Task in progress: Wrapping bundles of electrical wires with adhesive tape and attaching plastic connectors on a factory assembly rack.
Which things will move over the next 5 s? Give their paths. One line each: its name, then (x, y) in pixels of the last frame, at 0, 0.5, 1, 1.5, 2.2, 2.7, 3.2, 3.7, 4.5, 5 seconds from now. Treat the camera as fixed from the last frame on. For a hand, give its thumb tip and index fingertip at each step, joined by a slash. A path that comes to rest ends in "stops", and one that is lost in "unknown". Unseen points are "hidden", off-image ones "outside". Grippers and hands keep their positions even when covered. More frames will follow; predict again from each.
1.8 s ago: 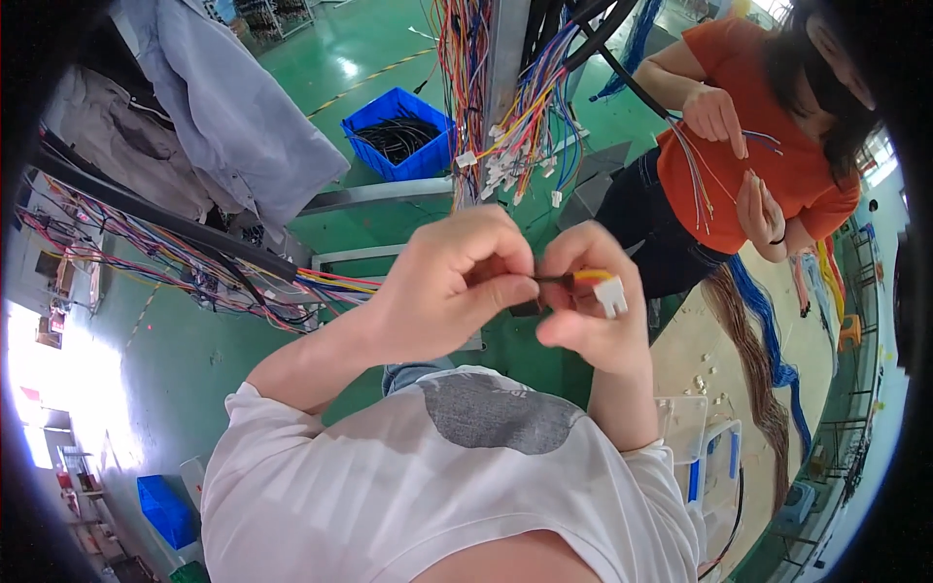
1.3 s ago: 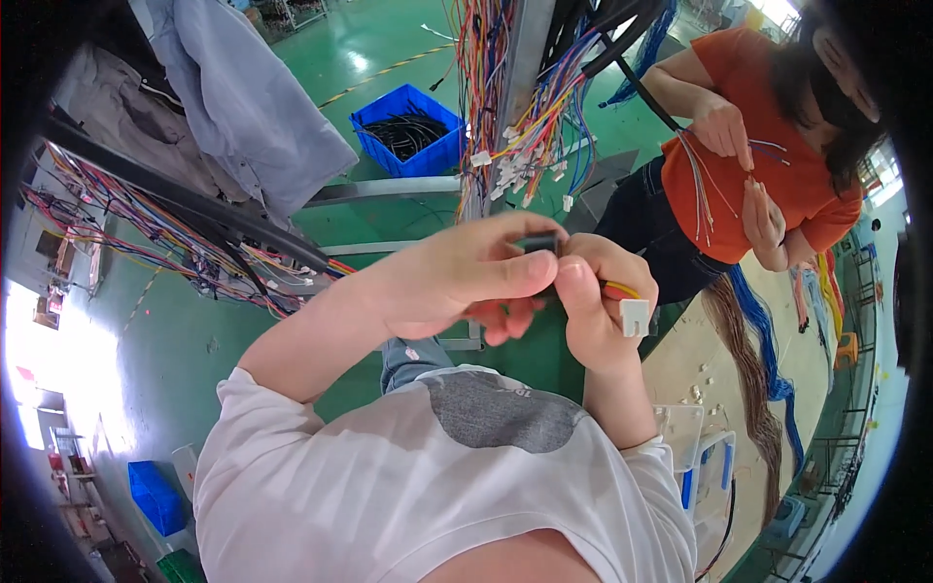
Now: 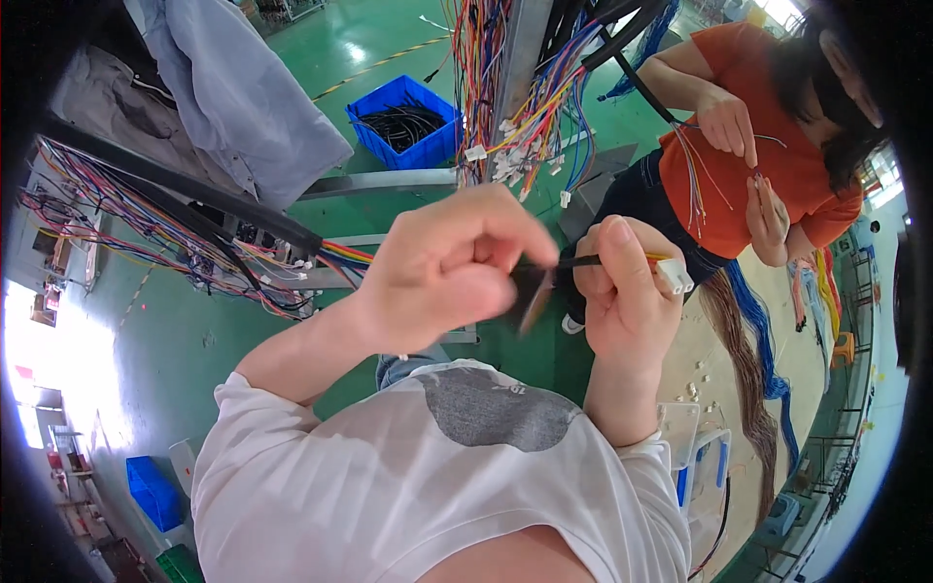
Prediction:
roll of black tape: (532, 296) (500, 182) (530, 266) (520, 231) (583, 312) (410, 308) (446, 343) (524, 300) (606, 248) hidden
black-sleeved wire harness with white connectors: (321, 249) (331, 257) (322, 236) (328, 213) (296, 185) (305, 223) (245, 232) (284, 260) (318, 265) (336, 239)
left hand: (521, 319)/(535, 240) (550, 234)/(548, 195) (545, 231)/(532, 234) (533, 201)/(525, 203) (535, 113)/(532, 123) (559, 219)/(561, 208) (473, 163)/(473, 133) (517, 262)/(517, 255) (559, 249)/(560, 252) (524, 231)/(541, 223)
right hand: (615, 221)/(611, 279) (624, 214)/(616, 278) (591, 204)/(580, 218) (536, 219)/(527, 210) (590, 289)/(580, 297) (405, 277)/(400, 297) (437, 306)/(435, 319) (508, 297)/(509, 300) (620, 244)/(601, 242) (558, 240)/(573, 203)

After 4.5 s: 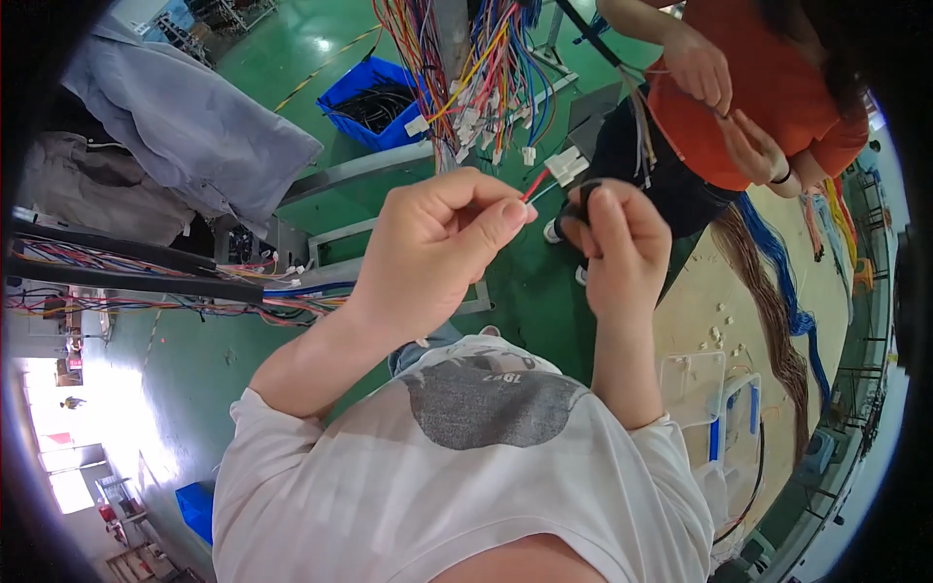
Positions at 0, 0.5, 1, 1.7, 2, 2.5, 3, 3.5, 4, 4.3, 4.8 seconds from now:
roll of black tape: (586, 201) hidden hidden (606, 246) (601, 250) (579, 225) (550, 270) (546, 258) (524, 273) (507, 265) (480, 253)
black-sleeved wire harness with white connectors: (262, 294) (261, 270) (288, 254) (268, 272) (267, 279) (268, 278) (270, 263) (257, 274) (260, 265) (258, 253) (262, 263)
left hand: (521, 217)/(527, 218) (482, 201)/(501, 188) (543, 227)/(566, 205) (565, 236)/(602, 207) (560, 245)/(599, 215) (575, 275)/(584, 228) (542, 220)/(544, 230) (527, 215)/(545, 207) (518, 256)/(503, 254) (508, 254)/(510, 249) (482, 238)/(480, 190)
right hand: (601, 195)/(580, 195) (520, 206)/(525, 161) (576, 230)/(607, 171) (629, 250)/(674, 178) (622, 248)/(674, 180) (576, 252)/(628, 193) (584, 244)/(596, 219) (588, 240)/(590, 220) (535, 245)/(544, 241) (531, 227)/(545, 215) (498, 220)/(506, 201)

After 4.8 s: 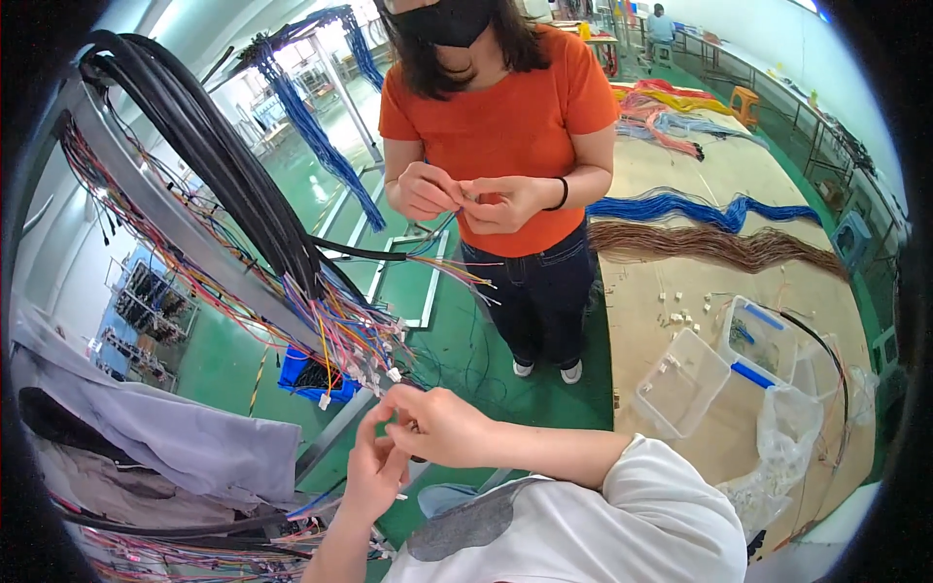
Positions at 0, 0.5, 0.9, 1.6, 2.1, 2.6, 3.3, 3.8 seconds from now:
roll of black tape: (405, 450) (391, 452) (415, 477) (391, 459) (377, 491) (413, 478) (351, 442) (406, 432)
black-sleeved wire harness with white connectors: (286, 516) (292, 540) (288, 535) (294, 535) (283, 530) (290, 535) (307, 542) (301, 527)
left hand: (405, 440)/(386, 411) (374, 440)/(394, 431) (373, 462)/(381, 454) (418, 461)/(404, 440) (402, 521)/(363, 449) (409, 460)/(402, 456) (340, 454)/(384, 417) (437, 462)/(398, 422)
right hand: (396, 428)/(394, 413) (395, 448)/(385, 436) (400, 451)/(392, 434) (395, 459)/(382, 447) (400, 429)/(389, 403) (395, 466)/(429, 448) (412, 439)/(426, 446) (405, 437)/(437, 447)

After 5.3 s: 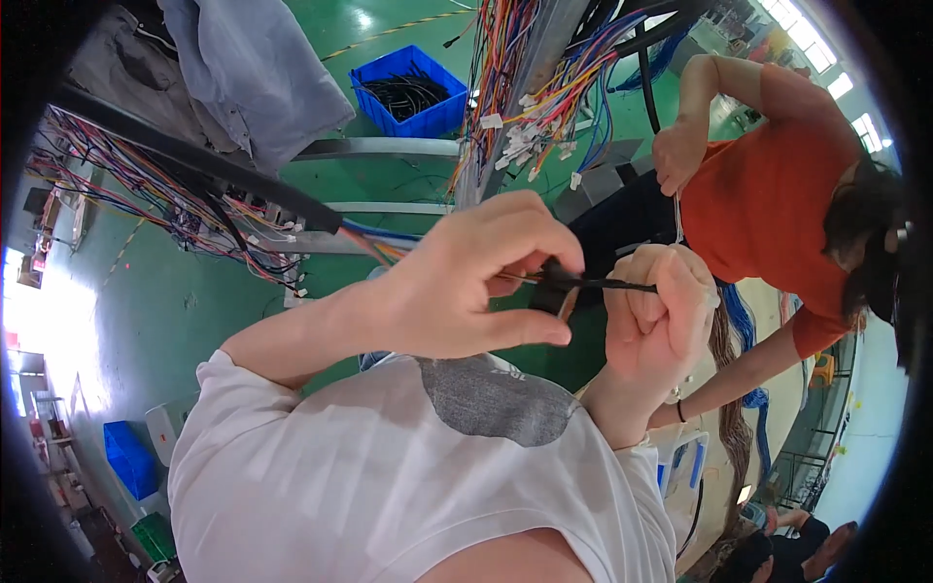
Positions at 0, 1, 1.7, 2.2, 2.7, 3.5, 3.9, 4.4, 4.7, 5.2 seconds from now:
roll of black tape: (554, 291) (518, 247) (562, 310) (567, 304) (409, 304) (293, 157) (228, 183) (331, 209) (415, 235) (557, 285)
black-sleeved wire harness with white connectors: (340, 224) (318, 209) (366, 230) (328, 260) (243, 310) (192, 284) (192, 284) (192, 284) hidden hidden
black-sleeved wire harness with white connectors: hidden hidden hidden hidden hidden (250, 175) (232, 212) (355, 185) (333, 168) (361, 175)
black-sleeved wire harness with taped branches: hidden hidden hidden hidden hidden (203, 218) (186, 237) (218, 201) hidden hidden
left hand: (553, 341)/(572, 259) (526, 228)/(521, 223) (533, 299)/(506, 285) (507, 331)/(479, 322) (388, 322)/(377, 313) (219, 218)/(215, 221) (208, 234)/(207, 241) (313, 230)/(306, 202) (365, 213)/(377, 197) (454, 244)/(466, 223)
right hand: (671, 261)/(659, 303) (594, 251)/(602, 243) (538, 303)/(539, 305) (563, 307)/(556, 304) (411, 276)/(417, 284) (274, 187)/(288, 154) (215, 210)/(214, 193) (343, 210)/(345, 199) (418, 220)/(419, 198) (577, 271)/(559, 272)

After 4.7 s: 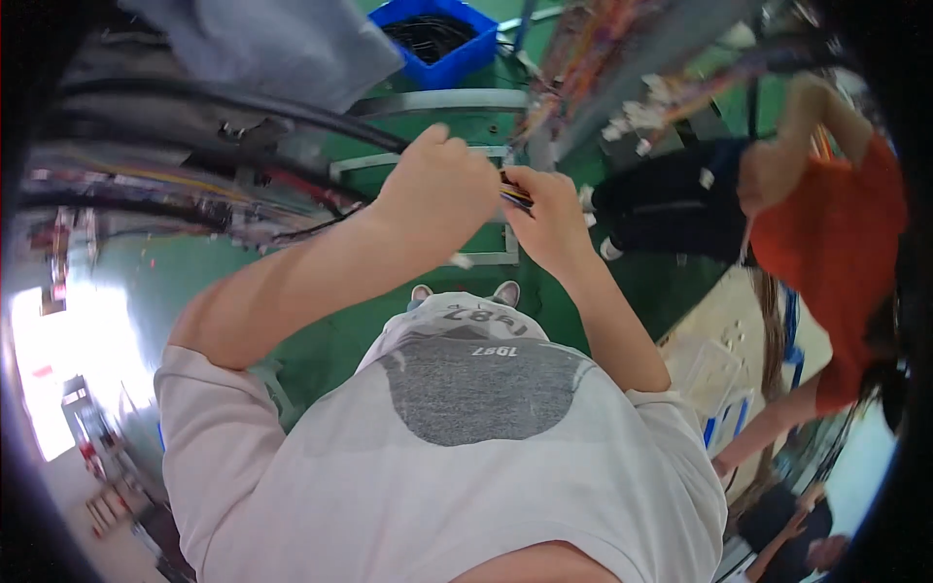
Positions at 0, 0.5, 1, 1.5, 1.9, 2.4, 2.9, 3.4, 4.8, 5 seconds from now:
roll of black tape: (514, 224) (653, 270) (696, 278) (688, 305) (708, 320) (705, 294) (694, 289) hidden (624, 278) (617, 273)
black-sleeved wire harness with white connectors: (401, 147) (472, 180) (529, 200) (532, 255) (557, 301) (573, 288) (557, 287) (550, 277) hidden hidden
left hand: (454, 203)/(467, 183) (574, 250)/(585, 226) (661, 296)/(685, 272) (669, 299)/(685, 282) (675, 293)/(690, 273) (687, 293)/(706, 269) (683, 298)/(706, 273) (690, 300)/(693, 285) (623, 242)/(607, 236) (609, 247)/(613, 217)
right hand: (510, 201)/(508, 175) (672, 258)/(654, 256) (700, 277)/(690, 277) (710, 282)/(693, 285) (715, 330)/(708, 287) (705, 307)/(749, 252) (695, 302)/(739, 249) (694, 297)/(721, 250) (655, 261)/(649, 260) (653, 261)/(649, 258)

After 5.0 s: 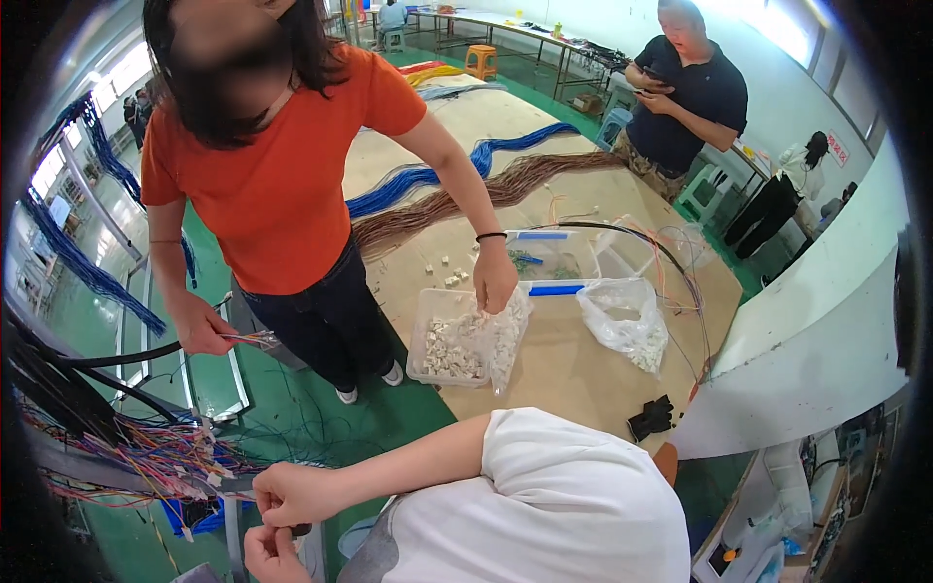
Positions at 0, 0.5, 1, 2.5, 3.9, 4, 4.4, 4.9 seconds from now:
roll of black tape: (299, 529) (263, 519) (289, 560) (254, 538) hidden hidden (309, 566) hidden
left hand: (284, 527)/(266, 518) (253, 521)/(263, 512) (243, 536)/(256, 524) (263, 536)/(256, 518) (263, 536)/(258, 518) (238, 548)/(244, 518) (293, 564)/(272, 551) (279, 539)/(272, 540)
right hand: (273, 520)/(278, 513) (275, 530)/(278, 522) (276, 536)/(275, 528) (272, 543)/(262, 533) (269, 546)/(258, 542) (267, 548)/(256, 545) (263, 518)/(252, 511) (274, 537)/(298, 530)

